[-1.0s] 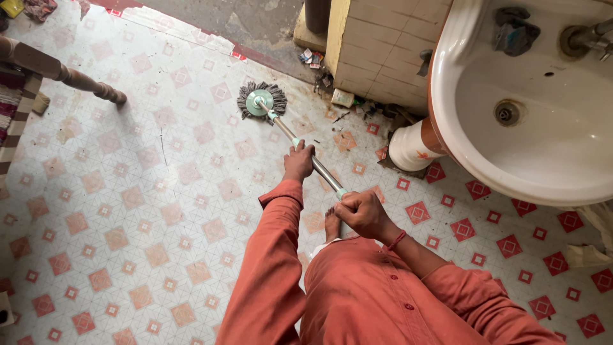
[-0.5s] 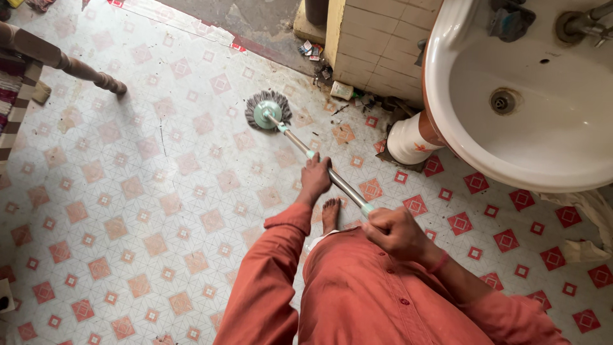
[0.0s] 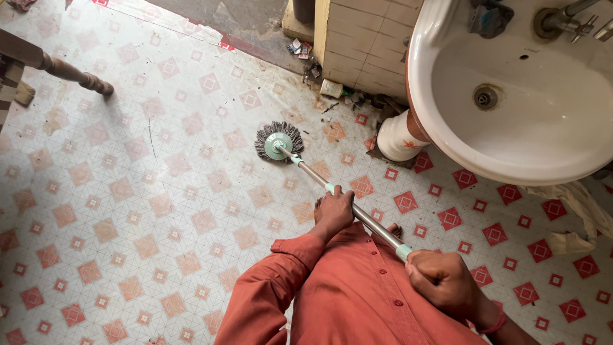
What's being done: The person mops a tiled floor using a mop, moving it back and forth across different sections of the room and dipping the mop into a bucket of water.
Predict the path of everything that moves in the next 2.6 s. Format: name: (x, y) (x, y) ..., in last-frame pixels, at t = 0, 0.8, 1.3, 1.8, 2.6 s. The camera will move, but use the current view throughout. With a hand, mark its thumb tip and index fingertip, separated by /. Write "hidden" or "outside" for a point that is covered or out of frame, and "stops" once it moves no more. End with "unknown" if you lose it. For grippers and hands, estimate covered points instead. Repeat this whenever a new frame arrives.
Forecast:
spin mop with steel handle: (315, 176) (264, 130) (300, 169) (339, 229) (299, 195)
left hand: (349, 209)/(350, 201) (294, 157)/(296, 151) (324, 191)/(324, 184) (371, 242)/(370, 232) (336, 204)/(338, 199)
right hand: (410, 267)/(437, 284) (323, 197)/(338, 206) (372, 251)/(393, 257) (452, 326)/(485, 333) (401, 257)/(418, 275)

